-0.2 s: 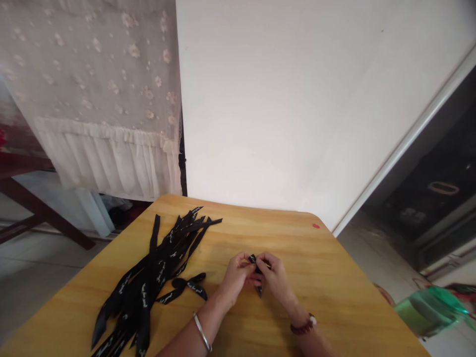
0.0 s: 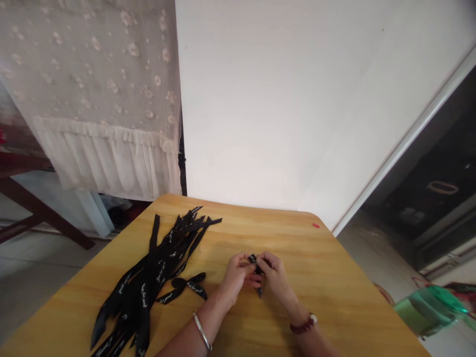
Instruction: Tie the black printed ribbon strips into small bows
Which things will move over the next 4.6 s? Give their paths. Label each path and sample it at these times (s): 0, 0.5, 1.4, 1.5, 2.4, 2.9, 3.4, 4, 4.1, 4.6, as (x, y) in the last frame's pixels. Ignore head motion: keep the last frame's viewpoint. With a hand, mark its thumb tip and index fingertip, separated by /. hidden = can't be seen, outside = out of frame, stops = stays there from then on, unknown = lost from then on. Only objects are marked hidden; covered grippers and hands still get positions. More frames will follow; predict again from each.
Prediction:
black printed ribbon bow: (255, 265) (255, 263) (253, 262) (254, 261) (260, 256) (260, 254) (255, 256) (252, 259) (252, 259) (247, 253)
left hand: (258, 264)/(253, 261) (259, 266)/(252, 260) (257, 262)/(253, 259) (257, 263)/(254, 259) (251, 256)/(250, 259) (250, 255)/(247, 261) (251, 258)/(249, 252) (256, 262)/(253, 261) (255, 261)/(252, 261) (249, 255)/(244, 258)
right hand: (256, 257)/(258, 266) (256, 256)/(258, 263) (256, 259)/(256, 263) (256, 259)/(257, 263) (264, 254)/(267, 255) (264, 253)/(266, 255) (259, 255)/(260, 260) (254, 257)/(256, 264) (255, 256)/(256, 264) (256, 254)/(254, 261)

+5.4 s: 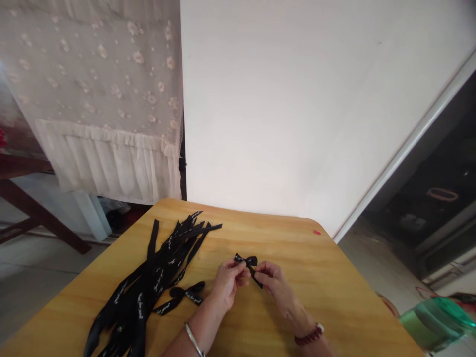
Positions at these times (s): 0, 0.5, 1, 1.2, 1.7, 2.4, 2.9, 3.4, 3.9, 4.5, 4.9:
black printed ribbon bow: (247, 262) (251, 267) (255, 270) (254, 271) (255, 271) (254, 269) (254, 269) (256, 266) (253, 267) (252, 266) (247, 263)
left hand: (248, 262)/(245, 262) (254, 269)/(248, 266) (252, 260)/(249, 265) (251, 259)/(249, 268) (255, 265)/(250, 271) (254, 268)/(251, 270) (253, 268)/(253, 270) (250, 264)/(248, 259) (255, 268)/(252, 267) (255, 269)/(251, 269) (249, 262)/(243, 261)
right hand: (253, 273)/(255, 273) (259, 264)/(260, 273) (258, 268)/(257, 269) (257, 270)/(257, 271) (255, 270)/(256, 274) (255, 268)/(255, 273) (254, 268)/(257, 277) (257, 264)/(258, 271) (254, 268)/(255, 272) stops

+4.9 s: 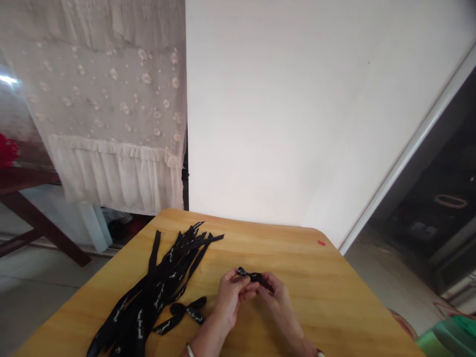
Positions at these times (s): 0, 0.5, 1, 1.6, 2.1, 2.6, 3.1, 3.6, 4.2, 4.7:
black printed ribbon bow: (250, 277) (254, 282) (255, 283) (256, 286) (261, 293) (260, 295) (254, 280) (256, 283) (255, 284) (252, 276)
left hand: (252, 276)/(245, 274) (257, 283)/(254, 279) (253, 274)/(255, 279) (253, 274)/(255, 281) (265, 293)/(264, 291) (270, 300)/(272, 302) (256, 280)/(253, 276) (258, 279)/(257, 280) (252, 271)/(251, 280) (254, 278)/(251, 276)
right hand: (256, 284)/(255, 283) (259, 280)/(260, 288) (258, 280)/(261, 288) (260, 278)/(265, 290) (264, 274)/(263, 287) (254, 285)/(256, 289) (268, 272)/(265, 283) (260, 279)/(261, 288) (260, 278)/(264, 291) (269, 270)/(262, 281)

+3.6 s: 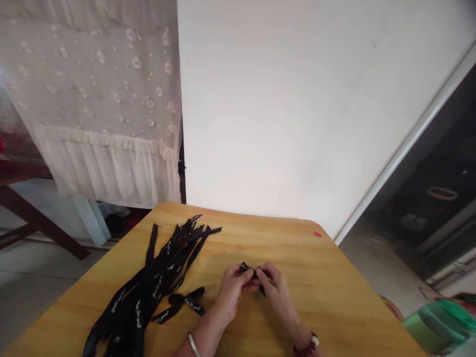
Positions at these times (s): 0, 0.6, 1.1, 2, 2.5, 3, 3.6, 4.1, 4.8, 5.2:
black printed ribbon bow: (253, 274) (252, 275) (249, 268) (247, 267) (247, 266) (251, 270) (252, 268) (256, 272) stops
left hand: (256, 270)/(254, 271) (249, 263)/(248, 271) (251, 269)/(248, 267) (244, 268)/(241, 270) (244, 267)/(240, 270) (247, 270)/(243, 272) (252, 267)/(247, 266) (258, 274)/(253, 266) (255, 271)/(251, 274) (252, 270)/(249, 271)
right hand: (257, 270)/(259, 279) (258, 269)/(261, 282) (266, 261)/(260, 271) (257, 275)/(253, 271) (257, 275)/(258, 272) (260, 275)/(255, 274) (264, 265)/(258, 267) (256, 272)/(257, 275) stops

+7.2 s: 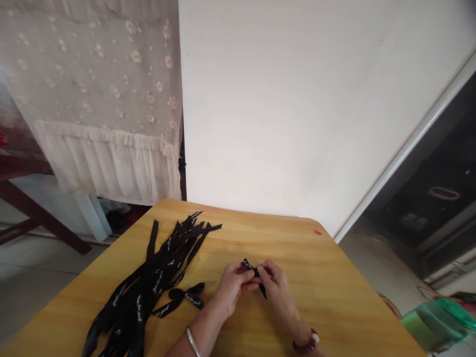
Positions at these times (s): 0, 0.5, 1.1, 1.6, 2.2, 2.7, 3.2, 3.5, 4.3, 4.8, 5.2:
black printed ribbon bow: (253, 271) (253, 273) (255, 272) (255, 270) (255, 266) (261, 264) (257, 267) (255, 270) (256, 267) (250, 267) (246, 261)
left hand: (257, 270)/(254, 269) (251, 262)/(252, 270) (259, 273)/(255, 272) (260, 275)/(252, 266) (254, 270)/(250, 265) (252, 264)/(249, 270) (249, 260)/(246, 261) (254, 265)/(249, 269) (254, 267)/(251, 266) (254, 268)/(251, 270) (247, 262)/(244, 263)
right hand: (258, 266)/(261, 277) (259, 265)/(263, 277) (261, 263)/(263, 276) (255, 270)/(257, 274) (257, 267)/(256, 272) (262, 263)/(263, 267) (258, 266)/(258, 270) (254, 270)/(255, 274) (257, 266)/(259, 272) (259, 264)/(257, 272) (263, 262)/(256, 263)

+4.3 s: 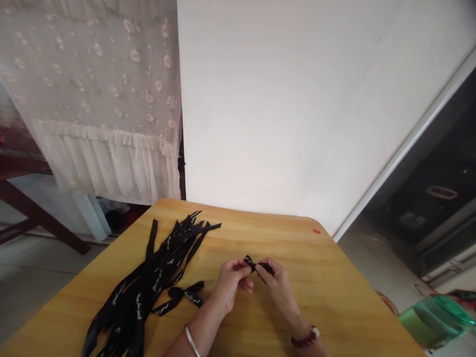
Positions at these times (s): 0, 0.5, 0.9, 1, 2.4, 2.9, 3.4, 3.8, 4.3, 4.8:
black printed ribbon bow: (254, 265) (249, 265) (245, 260) (242, 258) (245, 262) (248, 264) (252, 268) (251, 270) stops
left hand: (253, 266)/(250, 264) (253, 267)/(250, 268) (245, 260)/(242, 262) (242, 259)/(240, 259) (244, 264)/(239, 264) (248, 265)/(245, 262) (254, 265)/(254, 265) (250, 260)/(253, 266) (251, 261)/(253, 266) (248, 259)/(250, 267)
right hand: (256, 264)/(257, 271) (258, 262)/(255, 270) (261, 260)/(255, 261) (261, 262)/(256, 259) (256, 268)/(256, 268) (262, 262)/(257, 269) (257, 265)/(254, 272) (256, 266)/(254, 272) (256, 265)/(254, 274) (255, 266)/(253, 277)

